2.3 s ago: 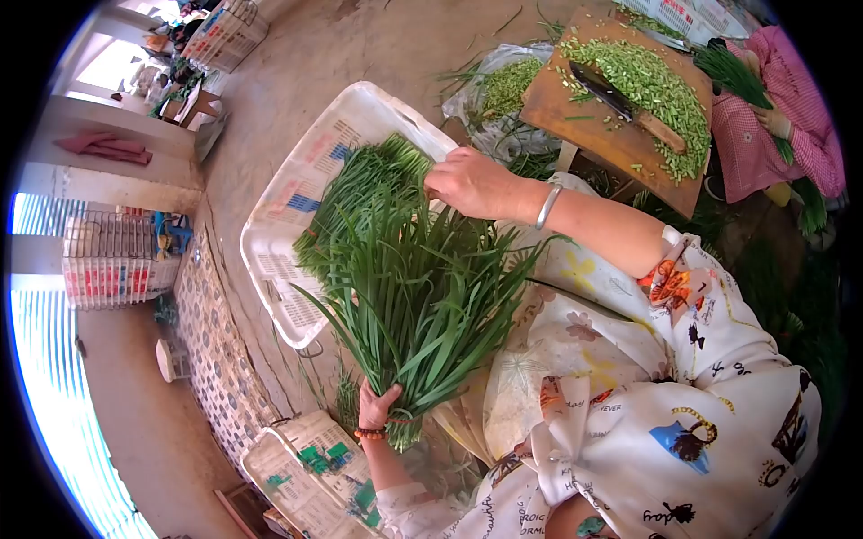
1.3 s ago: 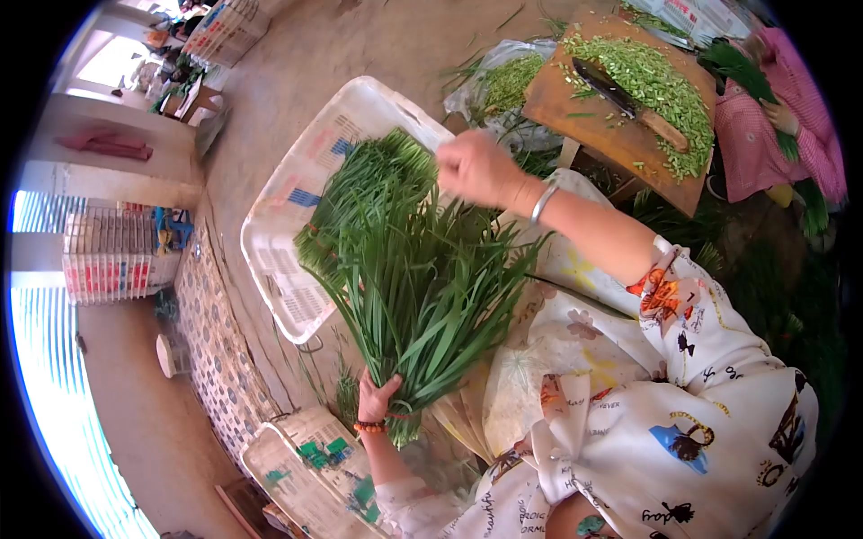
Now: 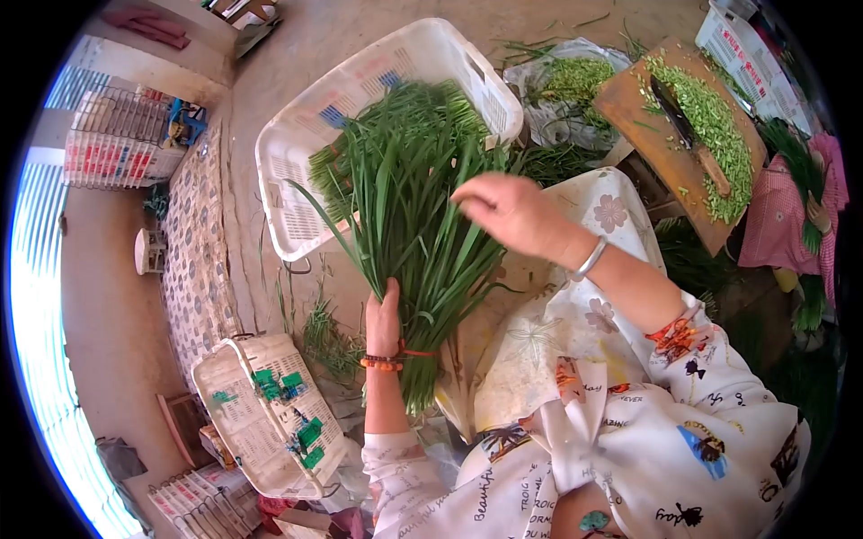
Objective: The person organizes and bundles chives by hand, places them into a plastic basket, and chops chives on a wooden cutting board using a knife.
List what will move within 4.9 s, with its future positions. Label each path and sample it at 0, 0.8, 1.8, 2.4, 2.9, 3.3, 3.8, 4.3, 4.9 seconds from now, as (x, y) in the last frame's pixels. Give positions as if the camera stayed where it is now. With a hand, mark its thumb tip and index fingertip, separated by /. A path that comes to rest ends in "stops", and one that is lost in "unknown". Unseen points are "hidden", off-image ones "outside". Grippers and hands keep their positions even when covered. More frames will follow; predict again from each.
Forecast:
large bundle of chives with a red rubber band: (418, 269) (507, 278) (429, 274) (447, 272) (462, 265) (455, 265) (462, 267) (462, 269) (453, 278)
left hand: (390, 278)/(395, 274) (491, 374)/(451, 317) (388, 312)/(389, 299) (403, 307)/(404, 295) (426, 311)/(395, 278) (415, 297)/(393, 275) (428, 298)/(434, 278) (436, 289)/(434, 282) (444, 303)/(428, 284)
right hand: (467, 207)/(459, 192) (497, 254)/(471, 270) (570, 156)/(555, 158) (470, 340)/(457, 311) (451, 328)/(449, 304) (457, 334)/(458, 306) (462, 334)/(461, 309) (465, 336)/(463, 310) (458, 305)/(469, 289)

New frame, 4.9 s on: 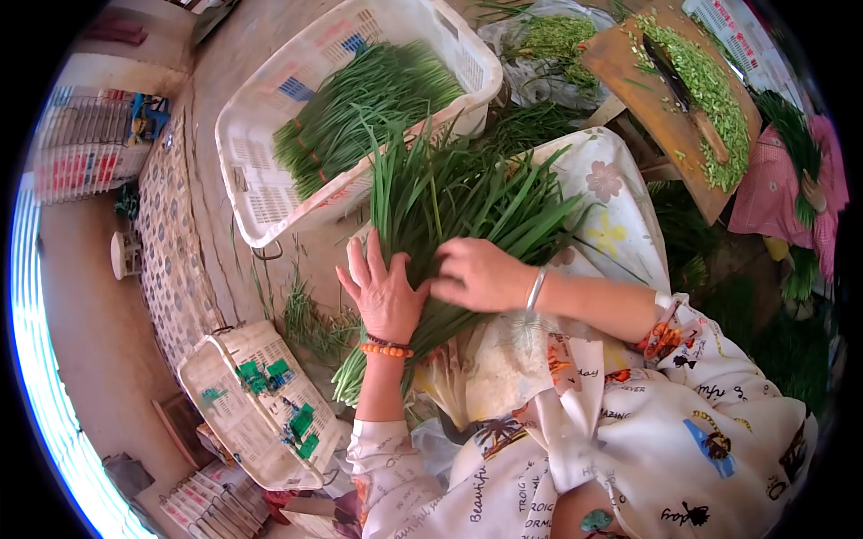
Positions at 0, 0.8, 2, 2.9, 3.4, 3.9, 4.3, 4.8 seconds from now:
large bundle of chives with a red rubber band: (431, 256) (447, 270) (458, 264) (468, 268) (470, 266) (471, 266) (480, 265) (466, 264)
left hand: (424, 283)/(405, 264) (434, 294)/(408, 270) (435, 298)/(409, 258) (444, 298)/(444, 267) (445, 298)/(444, 266) (463, 312)/(475, 274) (471, 317)/(482, 278) (464, 306)/(471, 263)
right hand: (440, 287)/(451, 268) (460, 176)/(468, 193) (454, 186)/(453, 177) (487, 139)/(484, 140) (494, 131)/(483, 125) (524, 120)/(523, 121) (528, 145)/(518, 142) (515, 121)/(509, 111)

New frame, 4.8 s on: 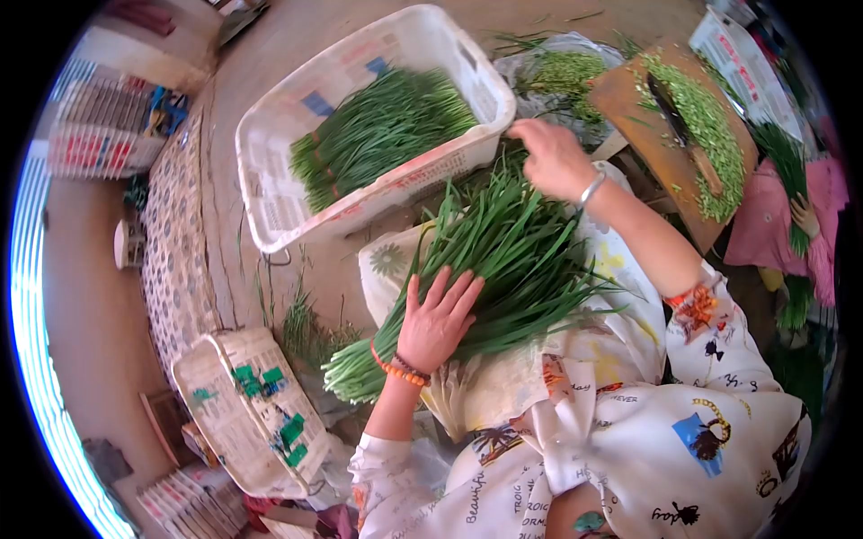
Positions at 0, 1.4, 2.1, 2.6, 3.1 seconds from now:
large bundle of chives with a red rubber band: (472, 280) (446, 287) (378, 280) (461, 229) (273, 164)
left hand: (467, 320)/(478, 280) (449, 403)/(444, 392) (393, 316)/(366, 281) (487, 318)/(367, 279) (272, 221)/(204, 195)
right hand: (525, 152)/(520, 142) (428, 362)/(370, 323) (428, 324)/(380, 229) (463, 316)/(464, 146) (418, 287)/(344, 169)

